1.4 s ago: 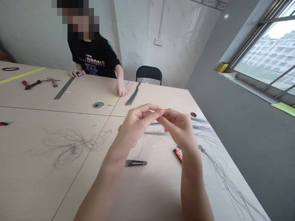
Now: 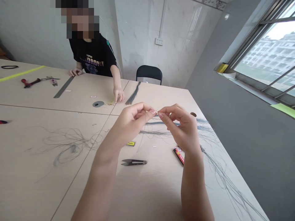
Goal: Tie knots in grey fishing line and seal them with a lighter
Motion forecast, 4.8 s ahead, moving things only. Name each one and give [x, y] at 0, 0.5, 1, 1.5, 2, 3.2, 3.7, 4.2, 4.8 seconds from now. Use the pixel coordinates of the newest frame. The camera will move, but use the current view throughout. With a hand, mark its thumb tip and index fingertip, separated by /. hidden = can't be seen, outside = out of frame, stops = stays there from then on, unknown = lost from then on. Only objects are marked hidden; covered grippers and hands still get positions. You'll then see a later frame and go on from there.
grey fishing line strand: [157, 113] [128, 98] [133, 98] [133, 97] [151, 108] [151, 110] [100, 99] [102, 104] [116, 104]
black thread snips: [135, 162] [135, 162] [125, 165] [160, 122] [170, 115] [161, 112] [130, 160] [129, 171] [129, 171]
yellow lighter: [130, 144] [130, 144] [130, 144] [130, 144] [130, 144] [130, 144] [130, 144] [114, 148] [132, 130]
left hand: [156, 110]/[155, 118] [129, 98]/[128, 103] [133, 98]/[132, 104] [131, 97]/[132, 103] [148, 108]/[147, 114] [148, 110]/[148, 116] [96, 100]/[99, 102] [102, 105]/[104, 108] [116, 104]/[114, 111]
right hand: [160, 114]/[158, 117] [137, 147]/[140, 146] [129, 171]/[131, 164] [160, 122]/[162, 122] [169, 110]/[163, 109] [162, 115]/[157, 116] [125, 166]/[127, 161] [121, 163]/[120, 157] [133, 130]/[135, 128]

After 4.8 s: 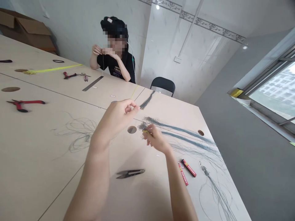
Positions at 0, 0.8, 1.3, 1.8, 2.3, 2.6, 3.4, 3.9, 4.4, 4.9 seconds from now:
grey fishing line strand: [140, 107] [174, 125] [173, 126] [172, 126] [172, 126] [172, 125] [171, 125] [170, 125] stops
yellow lighter: [147, 133] [183, 129] [178, 129] [177, 129] [177, 129] [180, 129] [188, 128] stops
left hand: [140, 108]/[136, 113] [173, 126]/[169, 131] [172, 126]/[168, 131] [171, 126]/[167, 131] [171, 125]/[166, 130] [171, 125]/[166, 130] [169, 124]/[164, 130] [168, 124]/[163, 130] [169, 123]/[164, 129] [171, 123]/[167, 130]
right hand: [143, 134]/[145, 132] [184, 120]/[185, 137] [179, 123]/[181, 136] [180, 122]/[180, 137] [179, 122]/[179, 136] [180, 120]/[182, 137] [174, 124]/[174, 128] [175, 124]/[174, 129] [174, 123]/[174, 128] [172, 125]/[173, 131]

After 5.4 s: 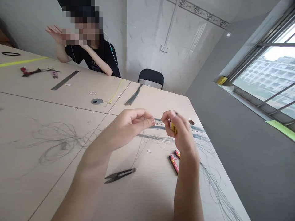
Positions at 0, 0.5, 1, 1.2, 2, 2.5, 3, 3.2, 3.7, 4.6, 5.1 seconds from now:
yellow lighter: [173, 126] [163, 126] [162, 126] [162, 126] [161, 126] [160, 127] [159, 126] [158, 126] [159, 125] [172, 123] [175, 122]
right hand: [169, 110]/[163, 124] [164, 115]/[163, 124] [165, 117]/[163, 123] [165, 117]/[162, 122] [165, 117]/[163, 122] [164, 118]/[163, 123] [163, 119]/[162, 122] [163, 119]/[162, 121] [161, 115]/[161, 123] [154, 124]/[158, 129] [156, 120]/[156, 123]

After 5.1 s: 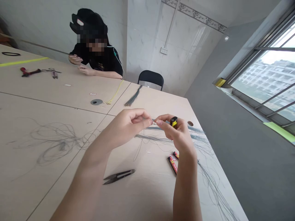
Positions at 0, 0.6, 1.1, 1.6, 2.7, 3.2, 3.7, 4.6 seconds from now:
grey fishing line strand: [154, 123] [154, 122] [153, 122] [152, 121] [150, 120] [157, 114] [167, 130] [169, 142]
yellow lighter: [174, 123] [176, 124] [174, 124] [174, 123] [172, 122] [207, 123] [225, 144] [214, 151]
left hand: [153, 120]/[149, 128] [152, 118]/[149, 125] [151, 119]/[150, 125] [152, 116]/[150, 123] [150, 112]/[147, 118] [121, 107]/[120, 111] [125, 124]/[121, 128] [137, 130]/[132, 131]
right hand: [155, 121]/[156, 124] [156, 122]/[156, 122] [154, 125]/[155, 123] [153, 121]/[156, 115] [154, 122]/[157, 116] [194, 121]/[195, 115] [222, 136]/[228, 135] [222, 141]/[217, 139]

